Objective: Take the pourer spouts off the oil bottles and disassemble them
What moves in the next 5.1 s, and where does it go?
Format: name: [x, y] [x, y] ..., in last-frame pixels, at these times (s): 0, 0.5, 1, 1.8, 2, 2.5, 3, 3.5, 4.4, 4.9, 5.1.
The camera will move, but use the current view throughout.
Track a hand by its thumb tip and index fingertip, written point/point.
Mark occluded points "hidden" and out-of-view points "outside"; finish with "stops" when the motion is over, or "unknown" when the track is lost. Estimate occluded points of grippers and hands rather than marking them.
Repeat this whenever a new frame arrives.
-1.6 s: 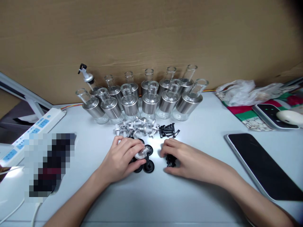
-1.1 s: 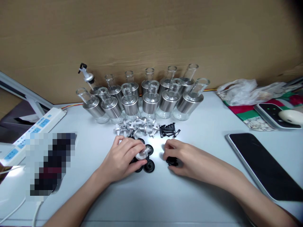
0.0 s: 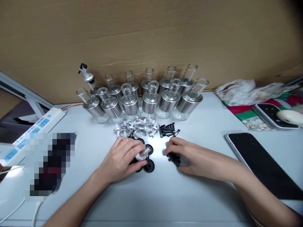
silver pourer spout body: [143, 154] [143, 154] [144, 155] [152, 160] [151, 158] [151, 167] [151, 160] [152, 164] [146, 162] [137, 126] [140, 124]
black round pourer stopper: hidden hidden hidden [160, 159] [159, 157] [160, 169] [160, 159] [161, 164] [157, 166] [164, 148] [164, 146]
left hand: [145, 159]/[145, 149] [145, 159]/[145, 149] [146, 158]/[146, 151] [153, 165]/[147, 160] [152, 160]/[148, 158] [151, 165]/[145, 170] [150, 160]/[147, 158] [148, 166]/[145, 157] [140, 160]/[133, 157] [134, 128]/[136, 126] [135, 125]/[137, 122]
right hand: [184, 166]/[164, 158] [180, 163]/[165, 156] [171, 161]/[165, 159] [159, 160]/[159, 159] [158, 160]/[158, 158] [158, 170]/[160, 170] [157, 162]/[158, 161] [157, 167]/[157, 170] [158, 169]/[156, 164] [167, 148]/[161, 142] [168, 146]/[161, 140]

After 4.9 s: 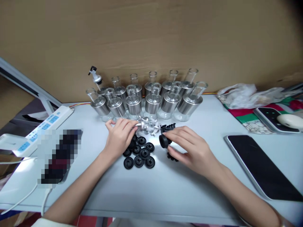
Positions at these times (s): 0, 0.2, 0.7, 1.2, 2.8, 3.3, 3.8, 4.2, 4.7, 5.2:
black round pourer stopper: [164, 141] [164, 139] [157, 146] [151, 153] stops
glass oil bottle with steel sleeve: [103, 93] [103, 93] [103, 93] [103, 93] [149, 87] [191, 131] [158, 123] [162, 166] [163, 165] [75, 99]
black round pourer stopper: [99, 82] [99, 82] [99, 82] [99, 82] hidden hidden [223, 91] [209, 95] [198, 98] [263, 72]
black pourer lever: [91, 70] [91, 70] [91, 70] [91, 70] hidden hidden hidden [221, 59] hidden hidden
left hand: [137, 126]/[138, 124] [138, 123]/[140, 120] [132, 144]/[130, 142] [128, 145]/[130, 145] unknown
right hand: [167, 144]/[162, 138] [168, 143]/[162, 137] [159, 146]/[154, 145] [159, 154]/[152, 155] unknown

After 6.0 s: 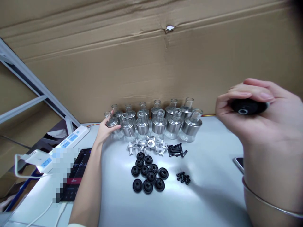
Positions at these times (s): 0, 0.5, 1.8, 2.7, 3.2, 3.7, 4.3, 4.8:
silver pourer spout body: hidden hidden [162, 170] [158, 164] stops
black round pourer stopper: [247, 107] [209, 124] [155, 171] [150, 164] stops
black pourer lever: hidden [223, 106] [171, 168] [187, 140] [190, 148] [192, 152] [184, 150] [183, 152]
left hand: [121, 125]/[114, 112] [121, 119]/[103, 106] [167, 171]/[155, 174] [161, 168]/[150, 166] stops
right hand: [243, 86]/[269, 99] [215, 95]/[228, 106] [166, 169]/[167, 172] [190, 139]/[188, 141] [193, 146]/[191, 148] [194, 152]/[192, 155] [189, 149]/[184, 149] [187, 148]/[182, 150]

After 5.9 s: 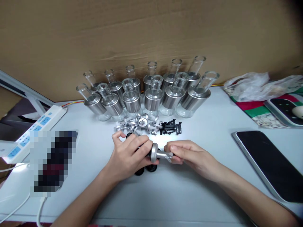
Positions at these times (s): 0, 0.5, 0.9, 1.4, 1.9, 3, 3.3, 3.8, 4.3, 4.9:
silver pourer spout body: [160, 153] [157, 148] [159, 147] [160, 149] [162, 150] [169, 155] [172, 158] [167, 155] [167, 155] [168, 150]
black round pourer stopper: [149, 152] [145, 152] [147, 151] [149, 152] [153, 155] [163, 167] [166, 171] [160, 158] [155, 161] [156, 154]
left hand: [161, 157]/[151, 144] [161, 157]/[148, 147] [163, 155]/[149, 150] [163, 154]/[152, 146] [159, 155]/[167, 156] [171, 167]/[171, 162] [177, 179]/[175, 163] [157, 158]/[165, 153] [167, 172]/[167, 156] [162, 163]/[164, 151]
right hand: [166, 144]/[180, 161] [167, 138]/[175, 155] [170, 138]/[179, 155] [171, 140]/[174, 157] [170, 137]/[175, 154] [180, 144]/[178, 158] [180, 142]/[178, 158] [179, 148]/[178, 162] [170, 151]/[163, 143] [166, 152]/[166, 150]

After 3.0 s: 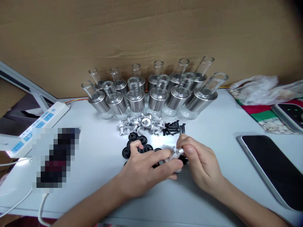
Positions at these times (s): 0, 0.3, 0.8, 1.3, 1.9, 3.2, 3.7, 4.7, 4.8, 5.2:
silver pourer spout body: [175, 156] [178, 159] [173, 156] [173, 156] [174, 151] [169, 169] [170, 166] [192, 155] [198, 155] [188, 140]
black round pourer stopper: [168, 168] [171, 172] [165, 158] [160, 162] [161, 155] hidden hidden hidden hidden hidden
left hand: [177, 168]/[176, 164] [183, 181]/[180, 165] [164, 159]/[170, 154] [172, 173]/[173, 157] [167, 164]/[170, 152] [156, 167]/[159, 175] [156, 163]/[156, 173] [180, 160]/[174, 150] outside outside
right hand: [186, 145]/[183, 159] [186, 144]/[184, 159] [185, 149]/[184, 163] [176, 152]/[169, 144] [171, 153]/[172, 150] [163, 163]/[151, 144] [163, 166]/[151, 147] [187, 167]/[184, 151] [191, 166]/[191, 153] [183, 146]/[182, 138]

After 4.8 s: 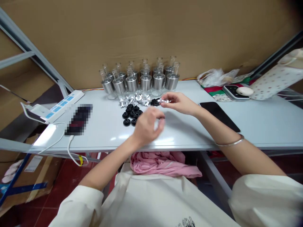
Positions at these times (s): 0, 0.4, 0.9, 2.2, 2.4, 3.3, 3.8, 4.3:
silver pourer spout body: [163, 101] [158, 93] [161, 93] hidden hidden hidden [149, 100] [152, 97]
left hand: [164, 123]/[165, 121] [188, 182]/[186, 168] [161, 161]/[159, 156] unknown
right hand: [160, 105]/[162, 103] [156, 97]/[156, 94] [158, 98]/[156, 94] unknown

